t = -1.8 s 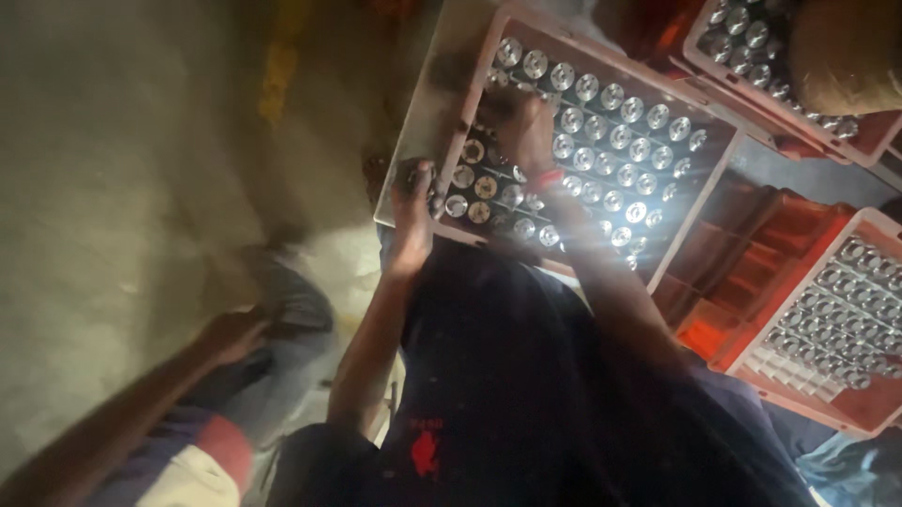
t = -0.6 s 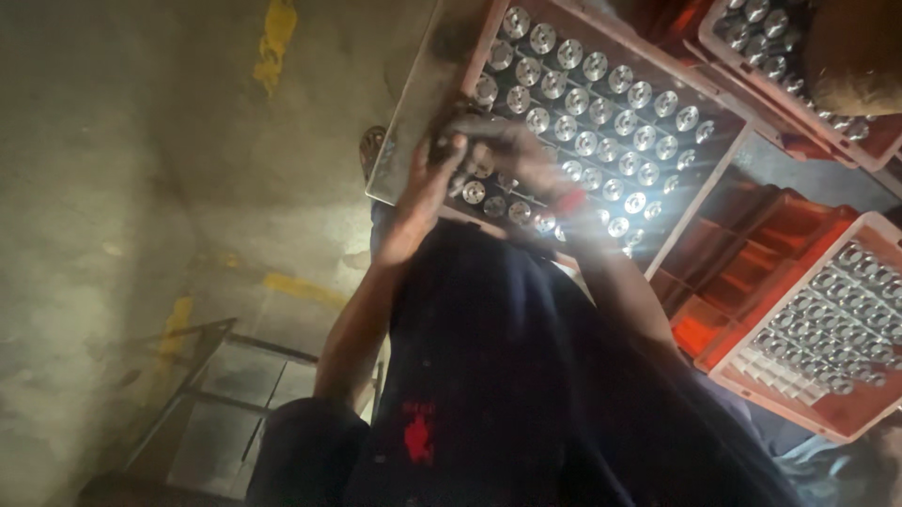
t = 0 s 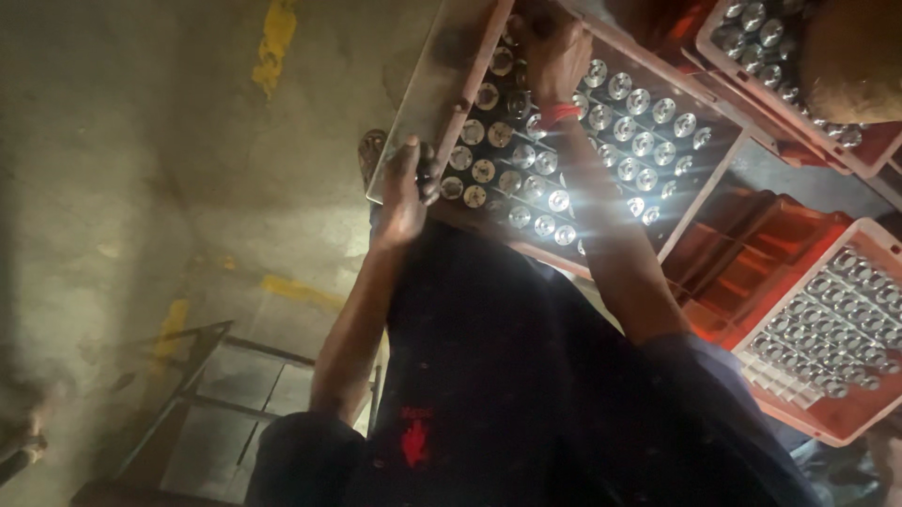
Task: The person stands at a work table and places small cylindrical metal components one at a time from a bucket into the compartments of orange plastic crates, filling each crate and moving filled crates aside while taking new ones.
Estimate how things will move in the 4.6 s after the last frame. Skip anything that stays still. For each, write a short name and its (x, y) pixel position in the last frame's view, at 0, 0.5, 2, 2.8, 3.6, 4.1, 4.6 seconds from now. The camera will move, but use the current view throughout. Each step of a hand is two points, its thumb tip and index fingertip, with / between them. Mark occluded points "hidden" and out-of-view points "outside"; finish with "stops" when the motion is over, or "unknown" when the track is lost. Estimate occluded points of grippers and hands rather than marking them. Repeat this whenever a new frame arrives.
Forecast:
handful of small metal components: (426, 172) (464, 200) (444, 190) (440, 188) (447, 179) (450, 171) (461, 181)
left hand: (412, 142)/(427, 155) (456, 174)/(462, 162) (448, 173)/(461, 158) (451, 163)/(457, 166) (455, 164)/(457, 158) (452, 154)/(461, 153) (461, 161)/(465, 154)
right hand: (514, 8)/(527, 4) (479, 192)/(479, 179) (484, 177)/(485, 163) (500, 127)/(505, 121) (510, 93)/(519, 90) (509, 123)/(517, 118) (518, 79)/(520, 76)

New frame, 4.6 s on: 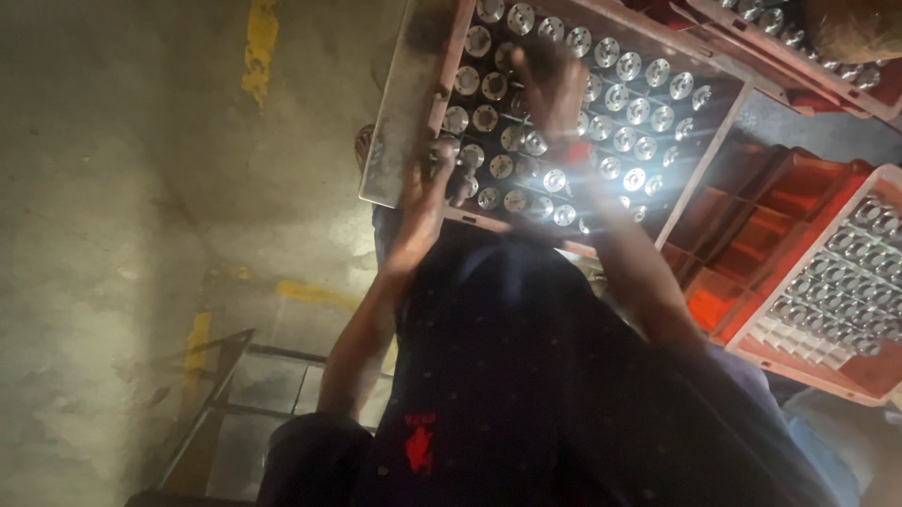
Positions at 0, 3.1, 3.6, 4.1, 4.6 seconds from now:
handful of small metal components: (455, 169) (317, 83) (348, 86) (376, 79) (413, 164)
left hand: (453, 149)/(456, 141) (348, 69)/(315, 71) (375, 67)/(349, 59) (398, 76)/(379, 60) (439, 148)/(454, 153)

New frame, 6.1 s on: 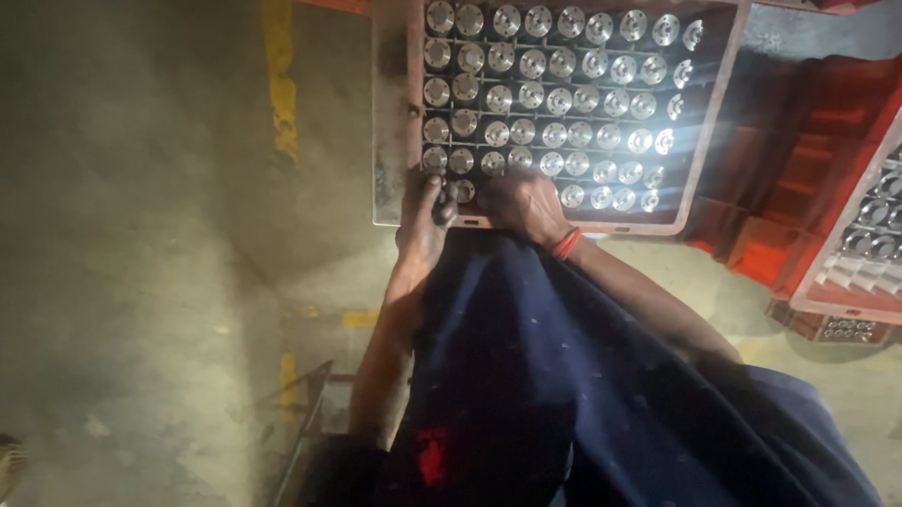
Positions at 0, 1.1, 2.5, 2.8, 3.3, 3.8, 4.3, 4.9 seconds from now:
handful of small metal components: (441, 203) (464, 199) hidden (429, 141) (402, 144) (467, 208) (489, 207) (546, 214)
left hand: (435, 180)/(438, 171) (473, 178)/(475, 173) (491, 90)/(491, 92) (467, 100)/(465, 96) (451, 112)/(449, 102) (481, 189)/(484, 174) (490, 181)/(497, 186) (556, 188)/(562, 207)
right hand: (490, 206)/(485, 194) (514, 208)/(511, 183) (464, 148)/(468, 135) (460, 146)/(467, 135) (477, 165)/(485, 159) (493, 196)/(489, 186) (586, 205)/(584, 196) (603, 198)/(611, 190)

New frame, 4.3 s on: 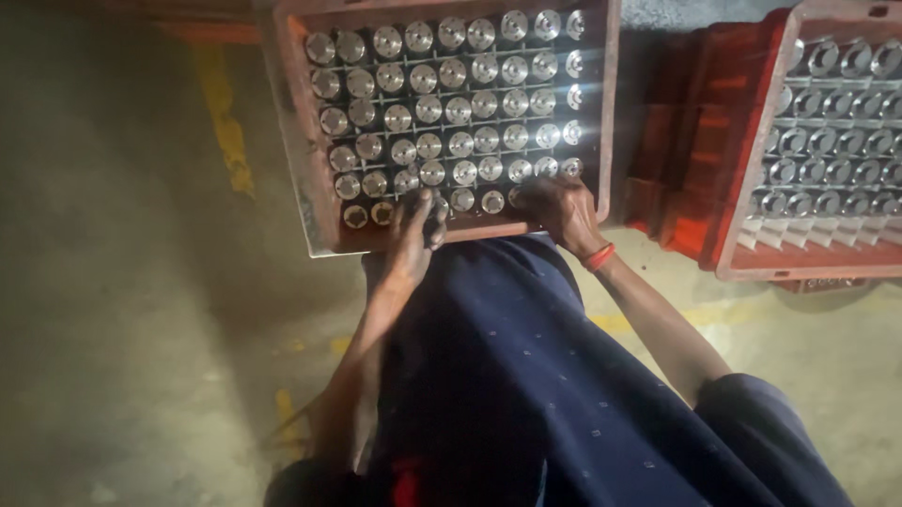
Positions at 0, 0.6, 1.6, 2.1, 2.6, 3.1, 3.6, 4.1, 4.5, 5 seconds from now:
handful of small metal components: (431, 220) (487, 217) (462, 206) (443, 203) (370, 215) (376, 214) (381, 212) (363, 212) (339, 146) hidden
left hand: (426, 194)/(436, 198) (492, 191)/(503, 208) (457, 176)/(481, 167) (411, 177)/(453, 159) (382, 204)/(387, 183) (445, 158)/(440, 142) (394, 193)/(395, 180) (377, 196)/(377, 188) (344, 133)/(323, 129) (321, 114)/(308, 135)
right hand: (528, 202)/(524, 194) (542, 192)/(549, 183) (579, 196)/(579, 186) (537, 191)/(539, 176) (472, 168)/(477, 158) (479, 163)/(484, 148) (440, 162)/(437, 155) (470, 167)/(469, 158) (474, 117)/(474, 106) outside

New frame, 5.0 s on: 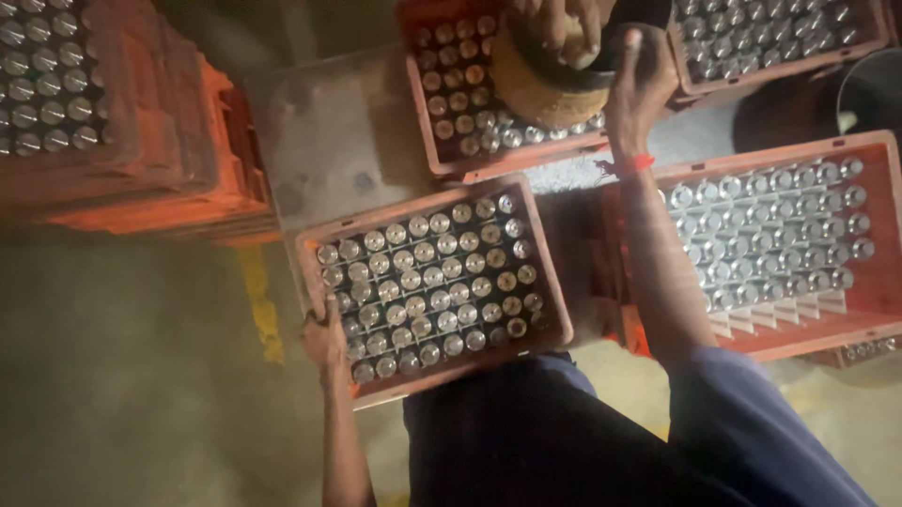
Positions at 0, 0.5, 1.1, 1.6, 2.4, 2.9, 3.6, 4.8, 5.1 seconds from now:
handful of small metal components: hidden hidden (335, 307) (341, 316) (314, 338) (320, 328) (433, 329) (428, 355) (427, 354)
black bucket wrapped in brown tape: (575, 54) (573, 30) (580, 23) (584, 25) (570, 63) stops
left hand: (334, 291)/(325, 309) (332, 280)/(324, 300) (345, 288)/(347, 300) (352, 299)/(339, 303) (324, 319)/(308, 322) (340, 311)/(320, 310) (431, 307)/(449, 289) (397, 344)/(419, 354) (402, 338)/(422, 342)
right hand: (634, 31)/(627, 28) (590, 47)/(595, 48) (598, 44)/(602, 50) (592, 53)/(599, 31) outside unknown

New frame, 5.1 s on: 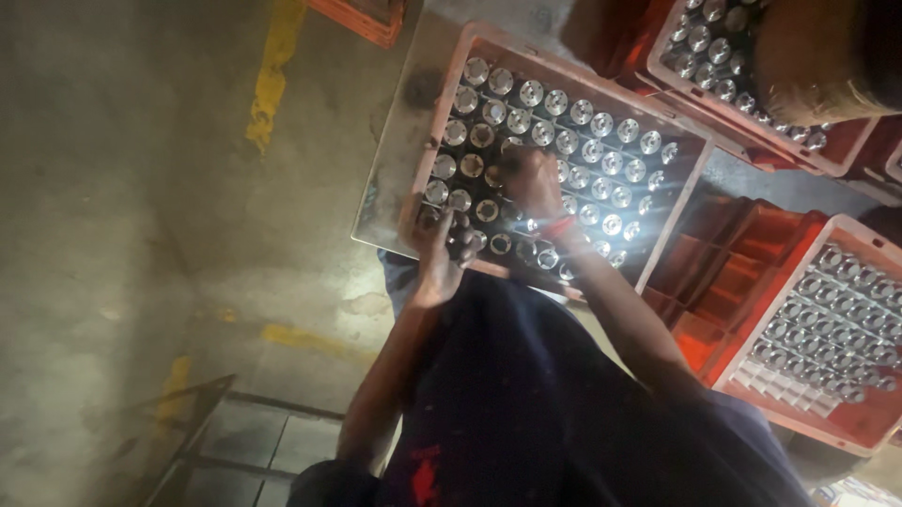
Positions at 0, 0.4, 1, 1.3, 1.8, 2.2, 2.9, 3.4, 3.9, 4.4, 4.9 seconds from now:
handful of small metal components: (459, 239) (458, 237) (480, 228) (450, 223) (465, 223) (474, 224) (469, 226) (459, 235) (475, 232) (457, 229) (422, 227)
left hand: (446, 209)/(460, 225) (446, 206)/(457, 214) (477, 197)/(487, 214) (446, 199)/(457, 207) (466, 203)/(480, 196) (466, 198)/(478, 205) (477, 212)/(480, 196) (451, 203)/(463, 213) (478, 205)/(485, 211) (456, 205)/(458, 211) (423, 199)/(430, 203)
right hand: (499, 175)/(501, 166) (533, 166)/(540, 153) (497, 199)/(490, 186) (529, 131)/(535, 119) (506, 171)/(506, 159) (495, 189)/(498, 176) (510, 193)/(504, 173) (528, 203)/(524, 191) (518, 193)/(515, 187) (486, 190)/(496, 173) (476, 189)/(475, 172)

